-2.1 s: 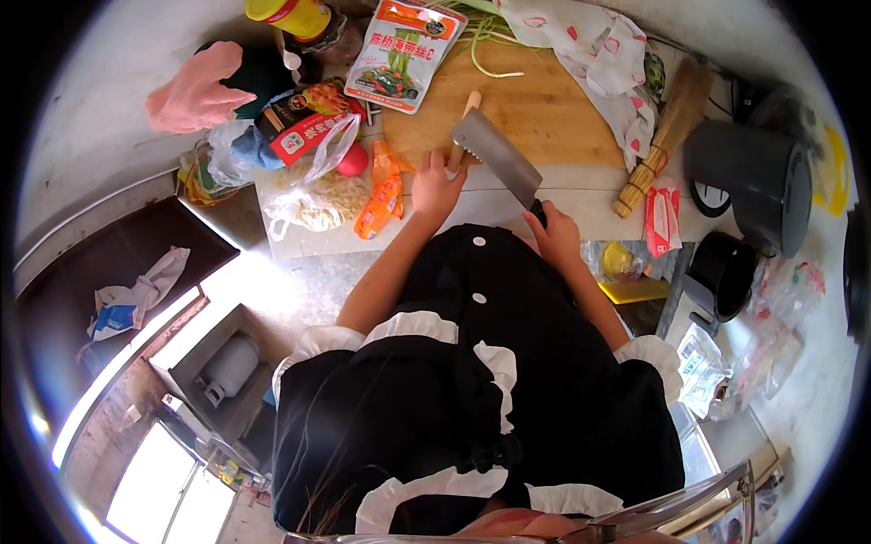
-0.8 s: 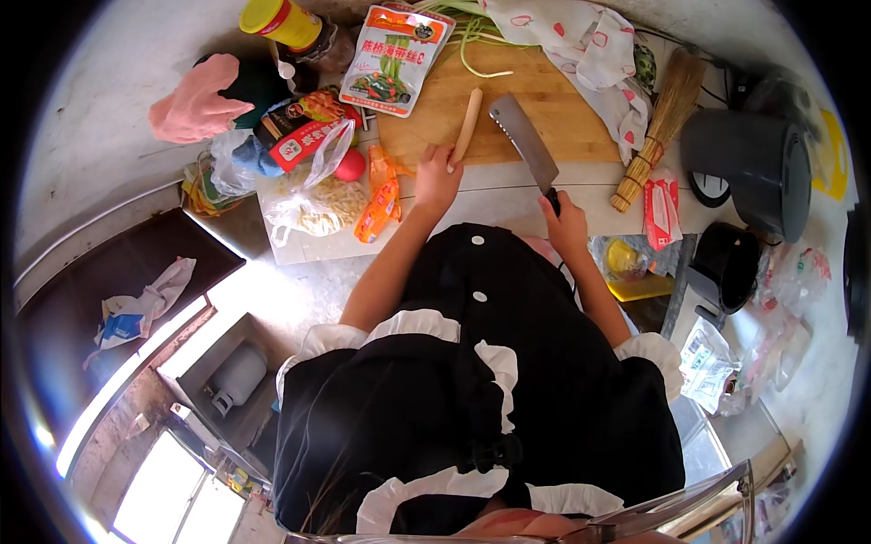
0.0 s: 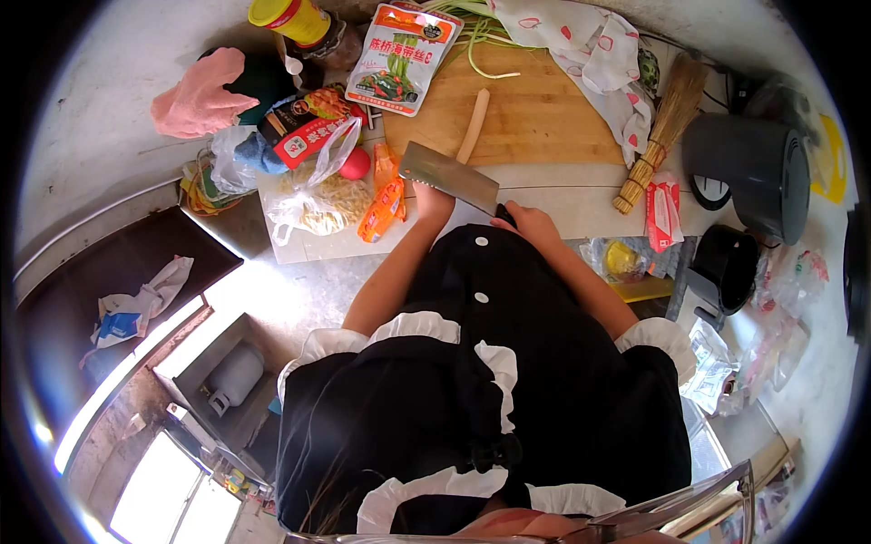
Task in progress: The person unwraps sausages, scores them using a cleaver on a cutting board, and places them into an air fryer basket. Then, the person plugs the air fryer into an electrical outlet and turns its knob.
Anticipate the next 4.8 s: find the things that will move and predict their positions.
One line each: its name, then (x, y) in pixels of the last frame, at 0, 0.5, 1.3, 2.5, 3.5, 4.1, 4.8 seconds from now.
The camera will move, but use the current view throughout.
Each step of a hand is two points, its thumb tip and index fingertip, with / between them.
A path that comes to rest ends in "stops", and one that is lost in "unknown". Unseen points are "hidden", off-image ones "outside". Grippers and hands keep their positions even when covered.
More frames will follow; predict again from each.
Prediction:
peeled sausage: (474, 129) (474, 128) (478, 122) (731, 297) (762, 282) (744, 254) hidden
steel cleaver with black handle: (453, 178) (454, 176) (551, 155) (533, 119) stops
black air fryer basket: (724, 269) (724, 269) (724, 269) (724, 269) (726, 265) (725, 255) (722, 207)
peeled sausage: hidden hidden hidden (765, 293) (758, 311) (767, 287) hidden
left hand: (451, 173)/(448, 168) (450, 173)/(448, 166) (482, 147)/(465, 133) (731, 300)/(733, 288) (754, 296)/(754, 287) (726, 284)/(721, 279) (686, 277)/(693, 260)
right hand: (491, 223)/(509, 215) (489, 221)/(509, 212) (546, 214)/(560, 215) (676, 310)/(681, 302) (723, 319)/(717, 318) (730, 312)/(725, 310) (736, 256)/(731, 255)

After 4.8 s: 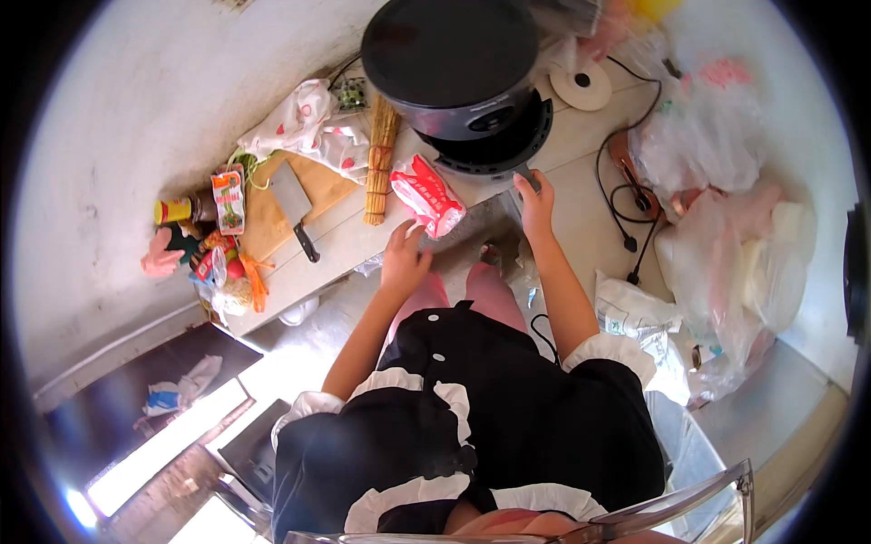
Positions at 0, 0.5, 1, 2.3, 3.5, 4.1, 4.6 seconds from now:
black air fryer basket: (493, 139) (475, 140) (478, 137) hidden hidden hidden hidden
black power cord with plug: hidden hidden (333, 63) (348, 40) (255, 64) (153, 108) (126, 92)
straw hand brush: (380, 156) (380, 156) (380, 156) (380, 156) (358, 111) (343, 125) (315, 145)
white cloth with red pattern: (310, 128) (310, 128) (310, 128) (310, 128) (310, 128) (268, 121) (256, 132)
left hand: (428, 248)/(425, 227) (425, 239)/(423, 210) (424, 241)/(410, 210) (345, 70)/(339, 64) (268, 83)/(268, 80) (168, 101)/(175, 94) (107, 86)/(114, 76)
right hand: (517, 178)/(519, 182) (498, 149)/(500, 155) (492, 139)/(493, 148) (391, 191)/(402, 184) (342, 165)/(364, 151) (337, 192)/(356, 172) (333, 209)/(349, 192)

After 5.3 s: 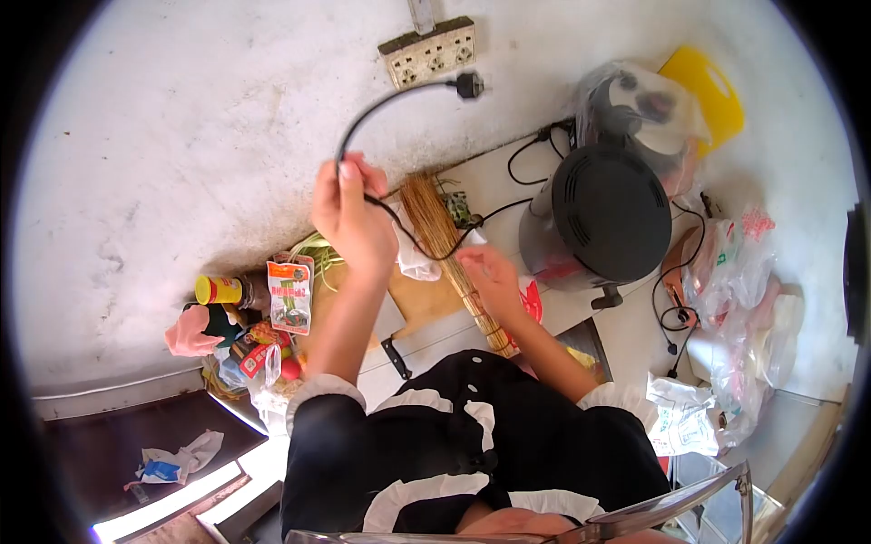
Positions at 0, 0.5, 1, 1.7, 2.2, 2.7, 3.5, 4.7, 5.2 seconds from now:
black power cord with plug: (361, 194) (377, 214) (385, 193) (412, 168) (424, 165) (417, 172) (418, 175) (451, 181) (451, 181)
left hand: (340, 162)/(355, 156) (357, 203)/(371, 196) (352, 159)/(366, 157) (435, 190)/(419, 164) (446, 205)/(435, 183) (450, 220)/(439, 198) (450, 255)/(440, 235) (598, 351)/(600, 341) (607, 353)/(609, 359)
right hand: (464, 260)/(464, 249) (490, 153)/(492, 106) (471, 150)/(503, 105) (466, 71)/(484, 61) (462, 73)/(477, 62) (468, 71)/(490, 63) (469, 56)/(487, 56) (635, 300)/(645, 299) (633, 295)/(647, 289)

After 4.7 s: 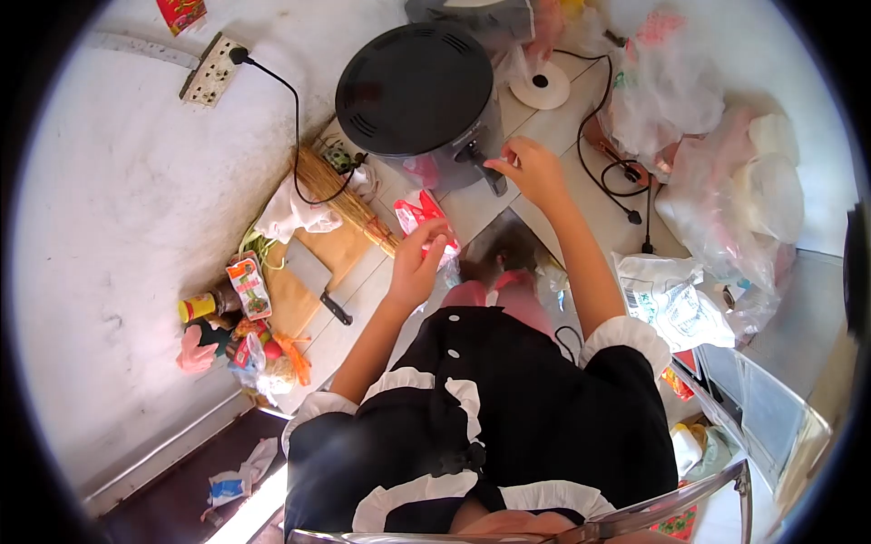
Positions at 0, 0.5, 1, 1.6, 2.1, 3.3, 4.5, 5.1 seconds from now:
left hand: (440, 238)/(445, 226) (469, 237)/(486, 245) (471, 232)/(487, 253) (473, 237)/(481, 262) (462, 200)/(442, 161) (454, 173)/(439, 135) (453, 171)/(438, 136) unknown
right hand: (489, 166)/(512, 161) (487, 161)/(511, 148) (486, 158)/(510, 150) (475, 162)/(505, 145) (470, 160)/(511, 107) stops

